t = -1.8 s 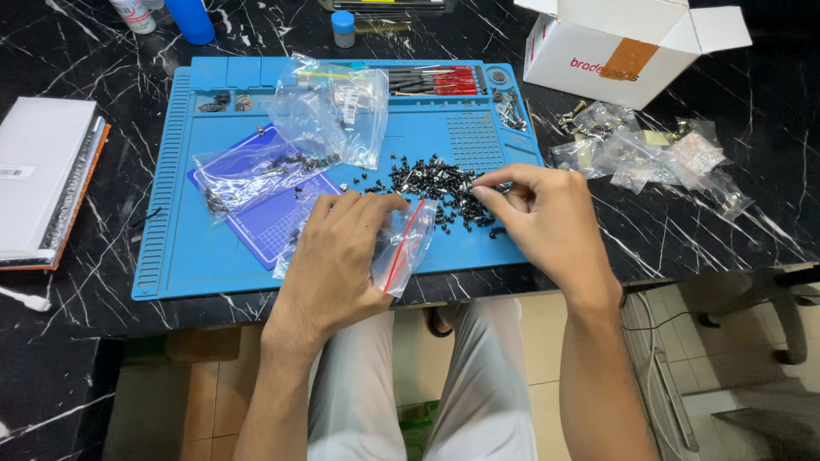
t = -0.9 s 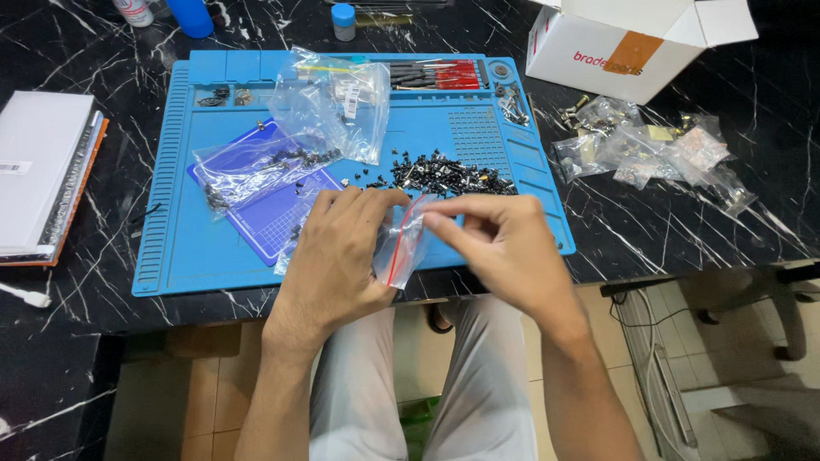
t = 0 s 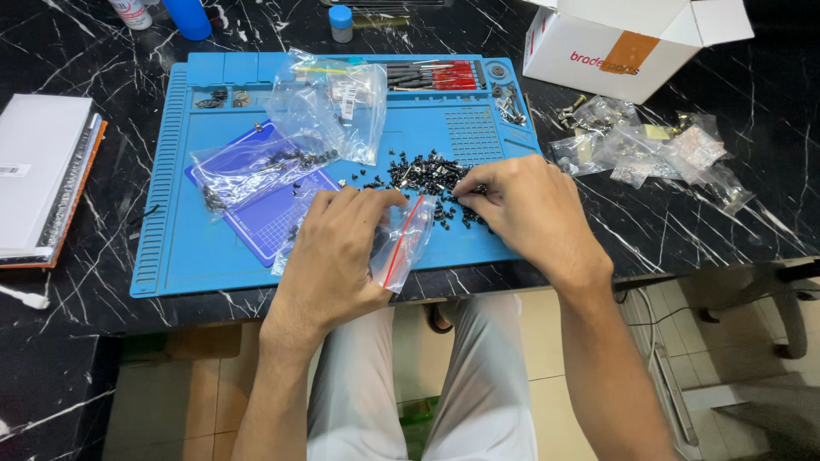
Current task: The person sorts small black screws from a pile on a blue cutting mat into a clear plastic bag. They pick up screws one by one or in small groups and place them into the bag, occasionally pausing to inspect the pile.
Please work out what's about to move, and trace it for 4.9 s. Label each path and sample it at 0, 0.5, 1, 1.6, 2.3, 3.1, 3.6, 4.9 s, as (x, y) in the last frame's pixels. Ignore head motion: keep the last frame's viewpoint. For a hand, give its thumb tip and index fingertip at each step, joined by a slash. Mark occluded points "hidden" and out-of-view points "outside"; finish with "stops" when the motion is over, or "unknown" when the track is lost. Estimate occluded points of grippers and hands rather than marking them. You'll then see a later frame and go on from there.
right hand: (466, 199)/(458, 197) (473, 199)/(463, 200) (465, 195)/(468, 193) (429, 226)/(424, 218) (460, 193)/(457, 193) (455, 212)/(453, 219) (459, 182)/(458, 184) (447, 195)/(453, 184)

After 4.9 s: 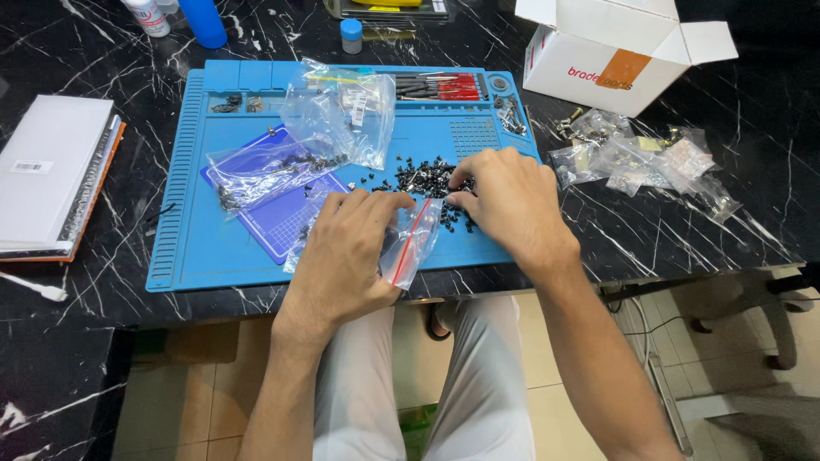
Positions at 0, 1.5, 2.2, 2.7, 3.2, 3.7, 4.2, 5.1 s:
left hand: (409, 259)/(410, 212) (392, 262)/(413, 200) (401, 261)/(414, 202) stops
right hand: (451, 200)/(457, 189) (467, 218)/(462, 213) (466, 244)/(460, 236) (437, 245)/(437, 230) (463, 213)/(454, 206) (456, 214)/(445, 210) (453, 217)/(446, 214) (486, 201)/(474, 191)

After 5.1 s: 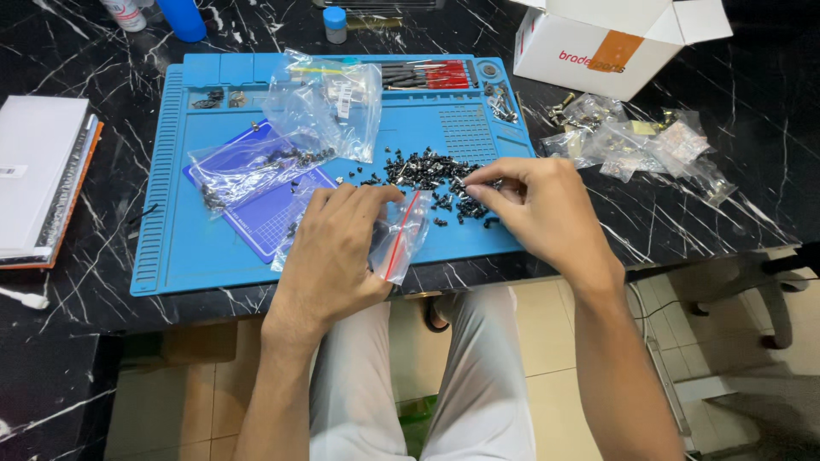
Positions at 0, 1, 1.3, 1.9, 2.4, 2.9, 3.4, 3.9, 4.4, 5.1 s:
clear zip bag with red seal: (395, 236) (396, 236) (395, 236) (397, 234) (396, 237) (396, 233) (400, 241) (402, 237) (400, 237) (413, 225)
left hand: (394, 251)/(401, 196) (394, 251)/(403, 196) (400, 249)/(405, 195) (388, 253)/(404, 195) (393, 249)/(401, 199) (389, 259)/(401, 196) (401, 253)/(406, 202) (405, 241)/(404, 200) (406, 236)/(406, 203) (427, 218)/(426, 195)
right hand: (478, 190)/(466, 180) (463, 204)/(460, 201) (468, 191)/(467, 184) (481, 190)/(476, 182) (474, 195)/(468, 192) (422, 234)/(417, 231) (502, 172)/(499, 171) (537, 191)/(528, 179) (522, 192)/(508, 188) (506, 194)/(506, 192)

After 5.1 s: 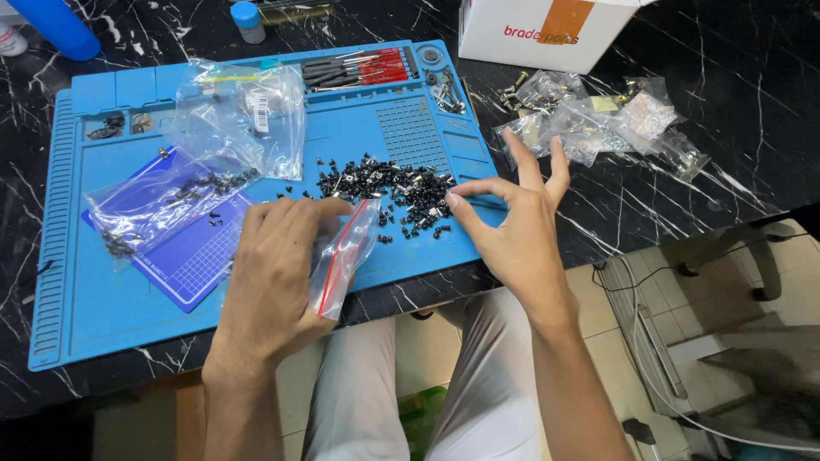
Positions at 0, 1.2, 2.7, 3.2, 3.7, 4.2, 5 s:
clear zip bag with red seal: (338, 257) (340, 261) (331, 264) (333, 268) (326, 257) (326, 251) (295, 243)
left hand: (354, 248)/(350, 220) (347, 265)/(344, 221) (340, 255)/(350, 203) (349, 244)/(369, 193) (342, 248)/(328, 239) (350, 264)/(310, 251) (342, 233)/(317, 176)
right hand: (451, 200)/(452, 197) (415, 187)/(410, 181) (344, 239)/(346, 228) (445, 206)/(439, 194) (442, 217)/(443, 220) (439, 214)/(452, 212) (449, 203)/(454, 213)

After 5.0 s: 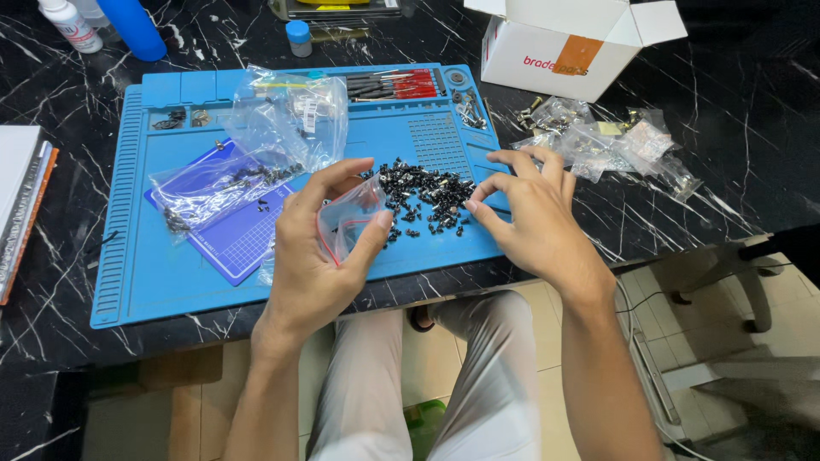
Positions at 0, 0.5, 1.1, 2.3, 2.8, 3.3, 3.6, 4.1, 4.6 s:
clear zip bag with red seal: (348, 224) (370, 237) (365, 234) (335, 232) (308, 226) (316, 227) (302, 223) (252, 221) (339, 237)
long metallic screw: hidden hidden hidden hidden hidden hidden (365, 187) (412, 130) (469, 179)
left hand: (389, 218)/(372, 168) (395, 229)/(398, 189) (390, 223)/(386, 185) (367, 270)/(354, 167) (343, 225)/(330, 208) (341, 224)/(331, 205) (328, 217)/(325, 209) (288, 208)/(286, 210) (346, 251)/(335, 218)
right hand: (472, 206)/(476, 215) (451, 218)/(453, 222) (454, 186)/(455, 186) (357, 260)/(343, 214) (437, 187)/(433, 182) (375, 186)/(374, 177) (374, 187)/(375, 182) (420, 130)/(420, 130) (476, 181)/(475, 184)

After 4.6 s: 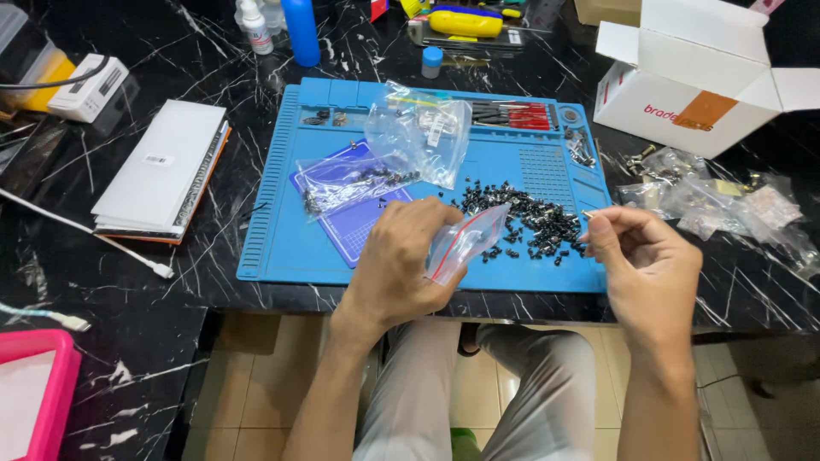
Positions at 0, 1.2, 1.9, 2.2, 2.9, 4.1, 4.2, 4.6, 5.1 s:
clear zip bag with red seal: (459, 245) (470, 262) (467, 264) (469, 264) (454, 263) (470, 255) (469, 255) (469, 255) (477, 260)
long metallic screw: (587, 214) (545, 243) (543, 245) (541, 245) hidden hidden hidden hidden hidden
small black screw: hidden hidden hidden hidden hidden hidden (565, 224) (606, 214) (455, 155)
left hand: (461, 259)/(460, 227) (460, 285)/(484, 239) (461, 279)/(473, 243) (461, 279)/(472, 244) (453, 275)/(468, 238) (471, 253)/(467, 235) (467, 258)/(467, 235) (467, 261)/(467, 238) (474, 254)/(470, 239)
right hand: (594, 217)/(591, 220) (551, 246)/(550, 246) (553, 251)/(553, 248) (551, 252)/(552, 249) (640, 164)/(642, 163) (564, 229)/(565, 229) (568, 227)/(569, 227) (617, 210)/(605, 216) (455, 152)/(462, 162)

